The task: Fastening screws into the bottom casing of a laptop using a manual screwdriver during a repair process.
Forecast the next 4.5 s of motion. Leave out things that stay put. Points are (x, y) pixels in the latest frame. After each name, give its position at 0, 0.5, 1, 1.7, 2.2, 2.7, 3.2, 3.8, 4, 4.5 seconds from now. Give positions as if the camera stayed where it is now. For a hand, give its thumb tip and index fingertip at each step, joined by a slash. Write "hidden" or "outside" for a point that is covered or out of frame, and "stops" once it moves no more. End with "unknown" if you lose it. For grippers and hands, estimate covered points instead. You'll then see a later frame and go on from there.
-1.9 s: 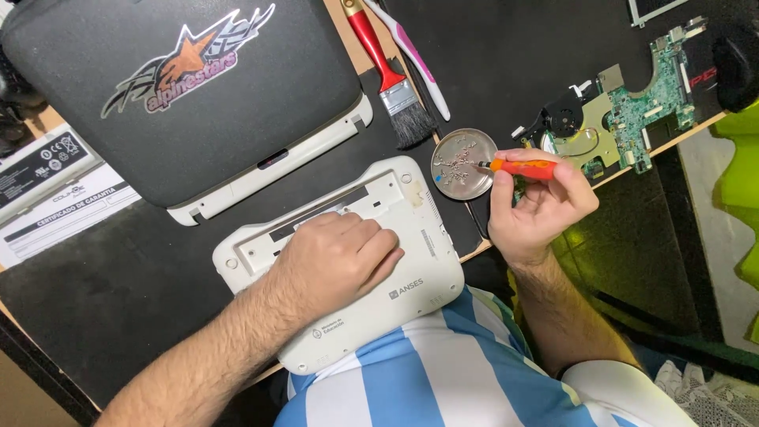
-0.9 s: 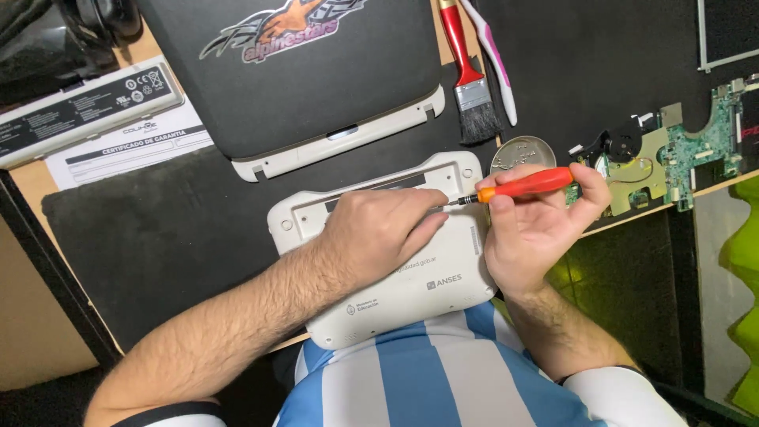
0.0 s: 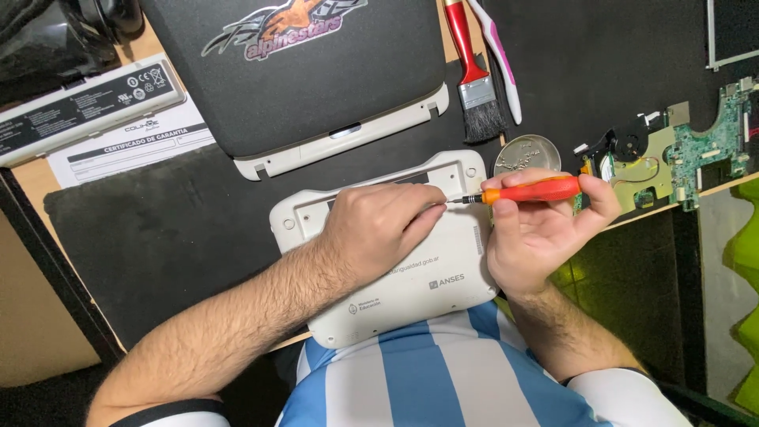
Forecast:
red and orange screwdriver: (517, 193) (516, 195) (517, 196) (502, 192) (487, 180) (484, 178) (478, 182) stops
small silver screw: (447, 202) (447, 203) (447, 204) (451, 185) (448, 180) stops
left hand: (442, 204)/(438, 204) (444, 207)/(442, 204) (442, 206)/(439, 205) (443, 216)/(434, 203) (440, 212)/(438, 190) (440, 213)/(444, 187) stops
right hand: (502, 197)/(577, 183) (500, 202)/(573, 189) (501, 205)/(572, 188) (486, 190)/(557, 192) (479, 181)/(527, 176) (476, 179)/(520, 173) (474, 182)/(504, 178) (470, 172)/(512, 165) (468, 174)/(499, 164) (467, 177)/(501, 165)

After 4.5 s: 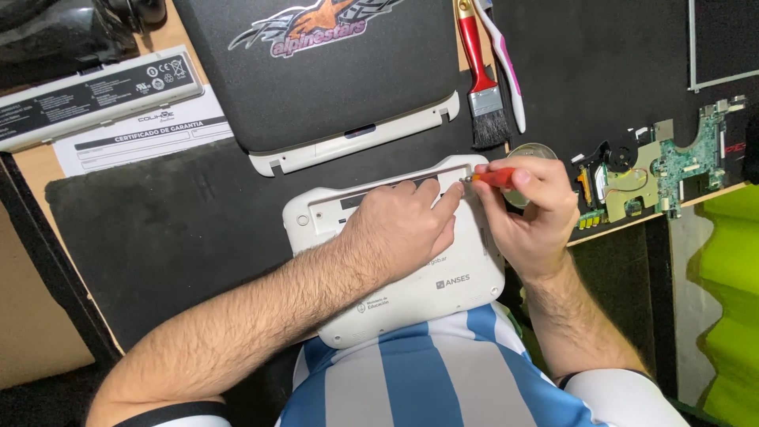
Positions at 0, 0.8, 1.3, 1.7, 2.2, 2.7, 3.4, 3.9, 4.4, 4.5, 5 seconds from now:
red and orange screwdriver: (493, 178) (492, 171) (494, 174) (478, 175) (478, 177) (478, 179) hidden hidden hidden hidden hidden
left hand: (451, 216)/(457, 188) (451, 216)/(456, 188) (449, 217)/(456, 187) (445, 213)/(448, 185) (446, 216)/(452, 186) (446, 217)/(449, 186) (447, 216)/(450, 187) (447, 217)/(450, 186) (446, 216)/(441, 197) (446, 214)/(439, 202) (446, 215)/(448, 190)
right hand: (480, 179)/(519, 166) (481, 174)/(511, 159) (485, 180)/(522, 154) (482, 178)/(502, 175) (503, 189)/(495, 183) (477, 181)/(506, 181) (525, 187)/(498, 183) (475, 186)/(507, 190) (477, 178)/(499, 182) (518, 176)/(501, 188) (511, 174)/(499, 195)

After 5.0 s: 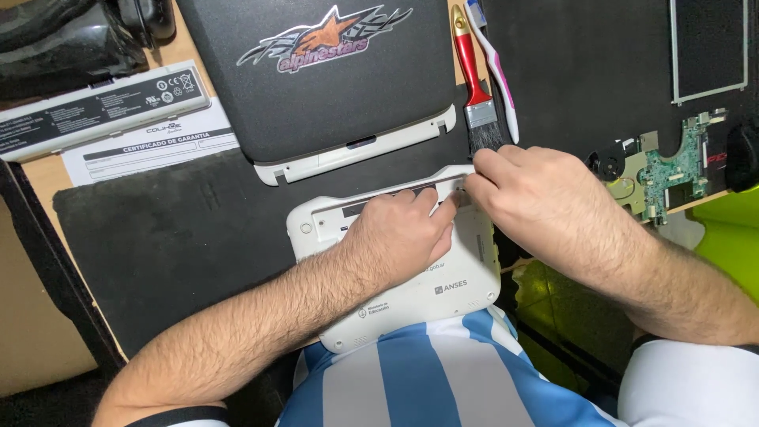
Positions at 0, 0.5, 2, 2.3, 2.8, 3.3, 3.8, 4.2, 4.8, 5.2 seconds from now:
red and orange screwdriver: hidden hidden (569, 221) (567, 221) (571, 219) (590, 207) (593, 196) (595, 204) (470, 198) (465, 198)
small silver screw: hidden hidden hidden hidden hidden hidden (544, 183) (533, 194) (417, 204) (415, 202)
left hand: (448, 222)/(450, 197) (449, 222)/(443, 208) (468, 239)/(451, 207) (467, 238)/(450, 208) (467, 238)/(445, 204) (465, 239)/(439, 210) (465, 237)/(437, 212) (461, 236)/(437, 211) (426, 242)/(404, 228) (419, 243)/(406, 224)
right hand: (511, 182)/(500, 202) (505, 191)/(492, 194) (558, 211)/(562, 214) (558, 209)/(560, 215) (562, 208)/(563, 212) (588, 195)/(590, 199) (589, 184)/(593, 186) (603, 194)/(604, 190) (470, 196)/(490, 179) (466, 196)/(482, 181)

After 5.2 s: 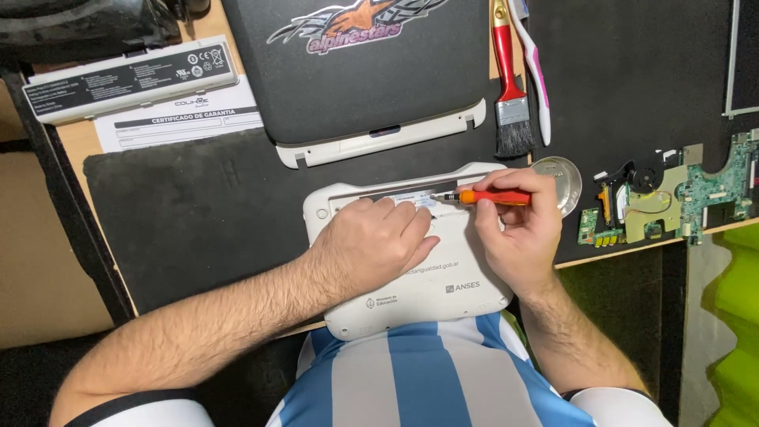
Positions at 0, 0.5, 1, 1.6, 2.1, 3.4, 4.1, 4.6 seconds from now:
red and orange screwdriver: (484, 197) (483, 200) (478, 199) (442, 199) (439, 198) (440, 198) hidden hidden
left hand: (433, 239)/(421, 218) (433, 238)/(421, 216) (433, 236)/(430, 208) (431, 233)/(412, 229) (425, 229)/(405, 238) stops
right hand: (485, 195)/(504, 181) (483, 199)/(500, 185) (474, 195)/(496, 187) (437, 204)/(482, 213) (519, 202)/(477, 216) (440, 205)/(479, 209) (434, 206)/(474, 218) (512, 203)/(475, 211)

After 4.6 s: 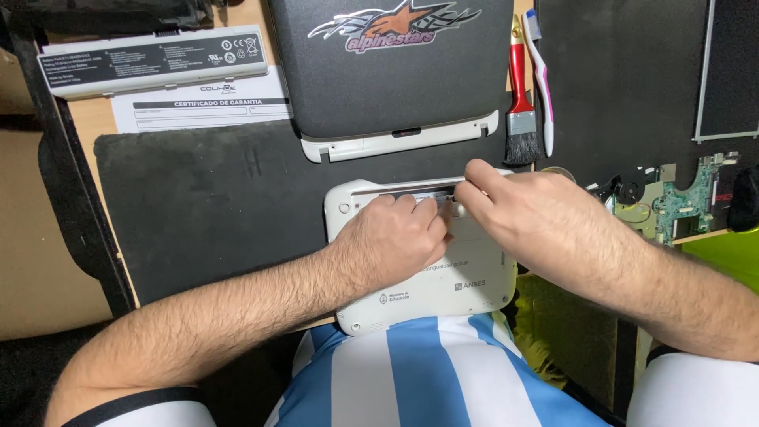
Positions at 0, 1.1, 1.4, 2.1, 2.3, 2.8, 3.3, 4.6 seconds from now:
red and orange screwdriver: hidden hidden hidden hidden (478, 203) (624, 264) (625, 244) (596, 212)
left hand: (442, 232)/(422, 237) (442, 232)/(421, 237) (440, 230)/(420, 235) (445, 232)/(423, 231) (453, 229)/(449, 215) (371, 188)/(374, 183) (357, 285)/(384, 210) (381, 269)/(380, 215)
right hand: (527, 206)/(495, 211) (499, 200)/(486, 204) (497, 198)/(489, 209) (509, 207)/(487, 212) (496, 209)/(504, 213) (623, 258)/(618, 254) (605, 232)/(624, 233) (576, 203)/(615, 206)

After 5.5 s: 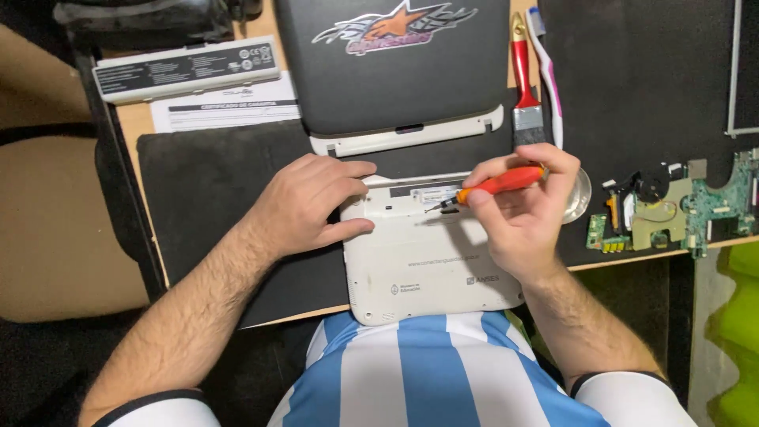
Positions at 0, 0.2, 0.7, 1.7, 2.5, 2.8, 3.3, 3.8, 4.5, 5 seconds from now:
red and orange screwdriver: (491, 186) (430, 170) (405, 177) (401, 180) (408, 178) (409, 178) (407, 181) (404, 181) hidden hidden
small silver screw: (426, 211) (381, 208) (366, 202) (366, 200) (369, 198) (367, 199) (367, 200) (365, 200) hidden hidden
left hand: (377, 223)/(364, 191) (369, 218)/(345, 199) (371, 249)/(353, 226) (378, 252)/(359, 213) (382, 238)/(363, 206) (386, 234)/(364, 212) (380, 225)/(367, 215) (380, 229)/(370, 213) (360, 222)/(345, 224) (353, 227)/(345, 188)
right hand: (472, 190)/(524, 151) (415, 176)/(439, 137) (395, 186)/(411, 151) (391, 187)/(402, 153) (393, 182)/(410, 151) (394, 181)/(412, 151) (391, 185)/(407, 155) (389, 187)/(402, 162) (378, 201)/(387, 202) (383, 214)/(381, 207)

